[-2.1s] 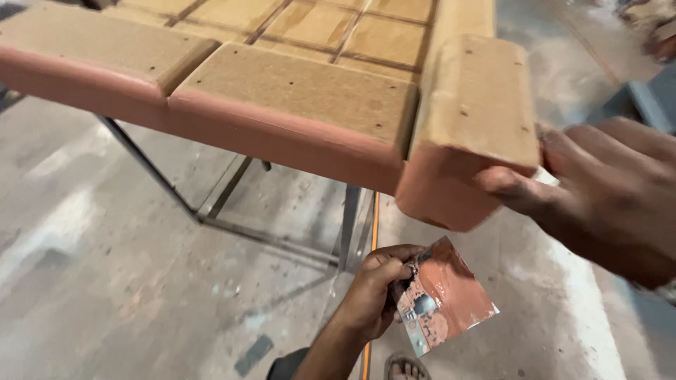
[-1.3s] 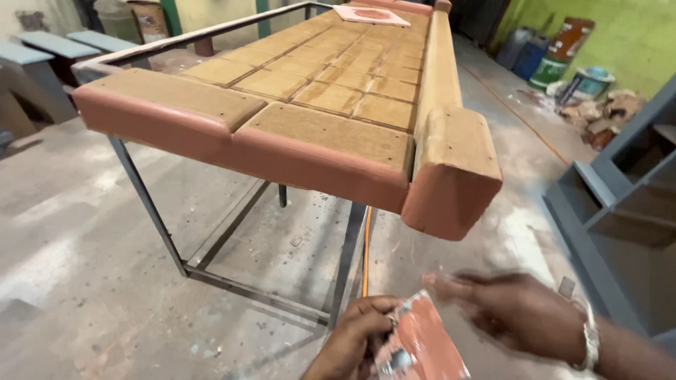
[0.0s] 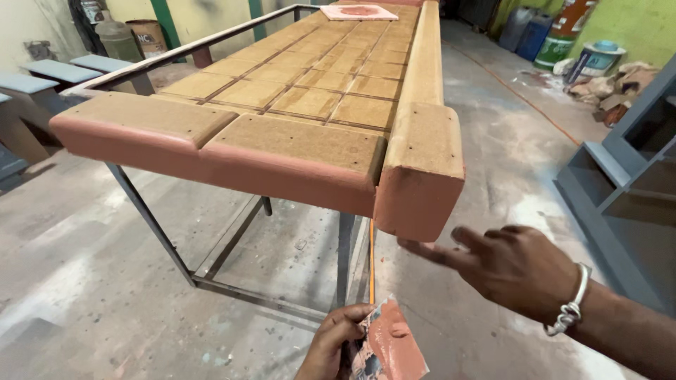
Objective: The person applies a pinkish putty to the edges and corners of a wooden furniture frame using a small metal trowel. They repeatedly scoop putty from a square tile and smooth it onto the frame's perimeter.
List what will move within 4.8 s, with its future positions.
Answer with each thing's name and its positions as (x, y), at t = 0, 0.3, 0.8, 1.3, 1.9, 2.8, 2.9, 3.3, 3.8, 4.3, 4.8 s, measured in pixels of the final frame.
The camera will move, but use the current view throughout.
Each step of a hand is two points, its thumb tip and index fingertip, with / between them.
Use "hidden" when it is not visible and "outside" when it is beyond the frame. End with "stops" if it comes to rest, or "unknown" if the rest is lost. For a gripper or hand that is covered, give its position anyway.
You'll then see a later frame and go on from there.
small metal putty scraper with pink putty: (389, 344) (388, 349) (386, 341) (360, 343) (369, 347) (357, 339) (357, 334) (325, 327) (359, 335) (324, 317) (291, 345)
left hand: (356, 335)/(381, 315) (357, 334)/(379, 318) (354, 319)/(370, 299) (331, 325)/(354, 305) (340, 330)/(365, 314) (325, 330)/(351, 309) (322, 330)/(351, 310) (298, 317)/(330, 293) (324, 330)/(341, 310) (294, 307)/(313, 281) (278, 339)/(300, 319)
right hand: (458, 264)/(400, 245) (468, 218)/(406, 165) (437, 300)/(378, 258) (457, 224)/(424, 166) (454, 220)/(412, 186) (407, 269)/(433, 164) (425, 294)/(450, 198) (410, 310)/(393, 250) (430, 330)/(403, 281) (436, 284)/(462, 205) (393, 354)/(356, 313)

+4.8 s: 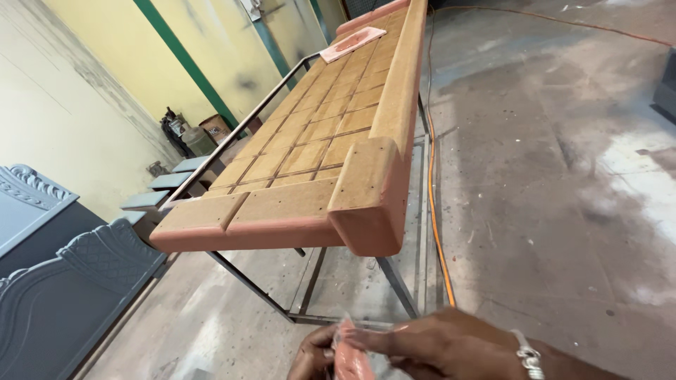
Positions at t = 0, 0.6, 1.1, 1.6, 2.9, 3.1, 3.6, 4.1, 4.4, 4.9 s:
small metal putty scraper with pink putty: (350, 356) (352, 329) (307, 331) (375, 338) (346, 370) (307, 333) (508, 94) (577, 17) (465, 67) (422, 176)
left hand: (335, 352)/(355, 330) (316, 329)/(333, 297) (300, 327)/(316, 298) (346, 343)/(373, 324) (311, 337)/(339, 330) (256, 266)/(312, 246) (422, 72)/(489, 43) (485, 21)/outside (419, 66)/(446, 50) (394, 186)/(401, 178)
right hand: (402, 363)/(352, 332) (445, 321)/(403, 292) (399, 301)/(392, 230) (466, 322)/(417, 285) (405, 310)/(359, 317) (445, 340)/(337, 206) outside/(608, 34) outside (588, 42)/(511, 42) (467, 116)/(428, 118)

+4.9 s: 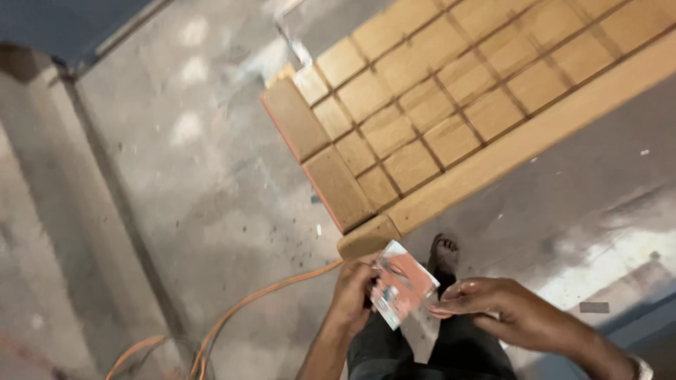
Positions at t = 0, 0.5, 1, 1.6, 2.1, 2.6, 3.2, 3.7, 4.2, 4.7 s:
small metal putty scraper with pink putty: (401, 284) (396, 266) (396, 269) (394, 272) (395, 271) (418, 258) (386, 245) (365, 252) (362, 247) (354, 231)
left hand: (375, 272)/(391, 260) (374, 263)/(383, 246) (375, 266)/(383, 252) (372, 268)/(379, 255) (375, 265)/(382, 252) (392, 246)/(402, 234) (360, 243)/(370, 232) (341, 250)/(349, 237) (338, 244)/(348, 233) (331, 229)/(341, 217)
right hand: (466, 315)/(431, 295) (401, 218)/(382, 193) (394, 210)/(373, 184) (393, 207)/(387, 175) (402, 230)/(390, 197) (451, 246)/(417, 229) (427, 226)/(393, 220) (384, 218)/(366, 199) (386, 215)/(370, 205) (397, 218)/(377, 200)

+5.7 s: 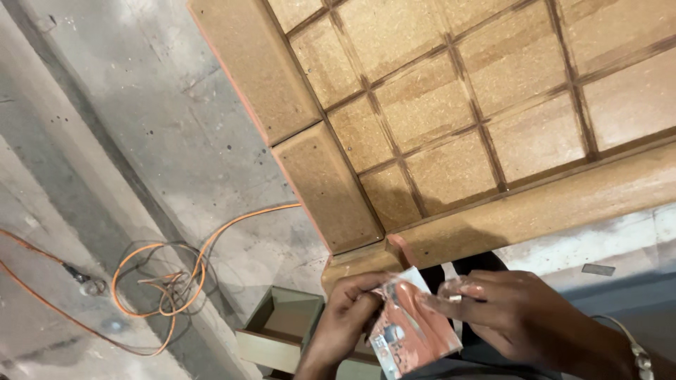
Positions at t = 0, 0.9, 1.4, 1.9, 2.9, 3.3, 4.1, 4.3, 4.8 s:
small metal putty scraper with pink putty: (413, 323) (391, 334) (376, 337) (392, 341) (400, 350) (401, 353) (425, 345) (412, 339) (409, 347)
left hand: (373, 298)/(393, 284) (363, 307)/(381, 292) (347, 310)/(365, 296) (366, 315)/(386, 303) (375, 323)/(396, 310) (366, 326)/(388, 312) (393, 317)/(412, 306) (383, 317)/(402, 303) (385, 322)/(402, 309)
right hand: (472, 319)/(424, 299) (458, 339)/(414, 300) (438, 278)/(411, 236) (444, 314)/(427, 272) (460, 376)/(418, 329) (421, 282)/(397, 227) (493, 353)/(451, 344) (484, 321)/(466, 285) (471, 271)/(484, 243)

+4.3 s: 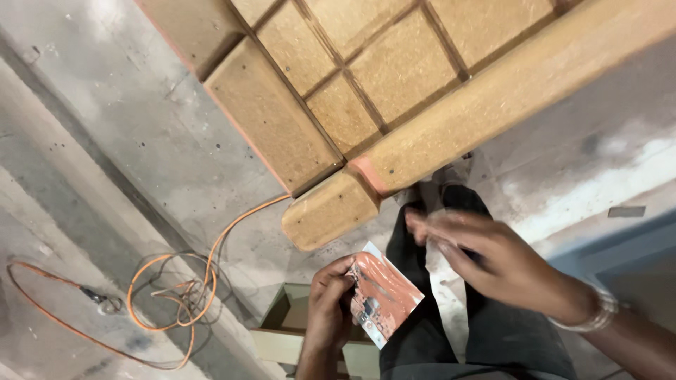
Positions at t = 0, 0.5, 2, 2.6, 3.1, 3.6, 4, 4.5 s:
small metal putty scraper with pink putty: (382, 294) (382, 304) (379, 355) (350, 331) (312, 302) (306, 289) (302, 288) (298, 285)
left hand: (350, 277)/(368, 261) (354, 283)/(371, 268) (351, 317)/(372, 309) (330, 292)/(354, 292) (299, 267)/(314, 265) (294, 254)/(303, 247) (292, 253)/(302, 249) (283, 250)/(292, 242)
right hand: (443, 257)/(413, 219) (427, 212)/(428, 175) (451, 361)/(403, 320) (415, 349)/(384, 332) (367, 272)/(377, 235) (377, 279)/(382, 244) (364, 293)/(369, 256) (365, 265)/(364, 230)

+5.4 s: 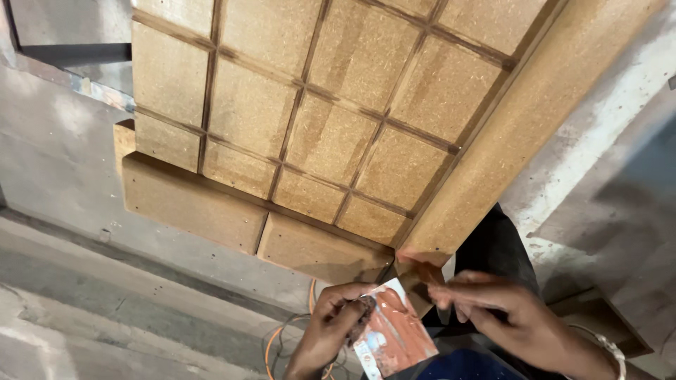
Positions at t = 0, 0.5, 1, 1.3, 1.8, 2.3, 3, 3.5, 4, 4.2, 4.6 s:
small metal putty scraper with pink putty: (390, 330) (391, 336) (391, 334) (393, 330) (406, 334) (378, 314) (373, 325) (375, 318) (384, 334) (409, 334) (403, 305)
left hand: (363, 306)/(375, 291) (363, 311)/(375, 300) (363, 308)/(382, 304) (364, 305)/(383, 298) (377, 310)/(393, 291) (351, 296)/(370, 278) (344, 305)/(364, 289) (349, 297)/(368, 278) (356, 307)/(366, 292) (379, 303)/(393, 292) (369, 283)/(389, 264)
right hand: (460, 318)/(432, 288) (451, 309)/(408, 265) (469, 279)/(428, 273) (450, 263)/(402, 233) (453, 330)/(404, 301) (432, 282)/(385, 260) (424, 254)/(400, 241) (457, 318)/(412, 282) (452, 336)/(422, 296) (481, 350)/(437, 321) (480, 283)/(485, 218)

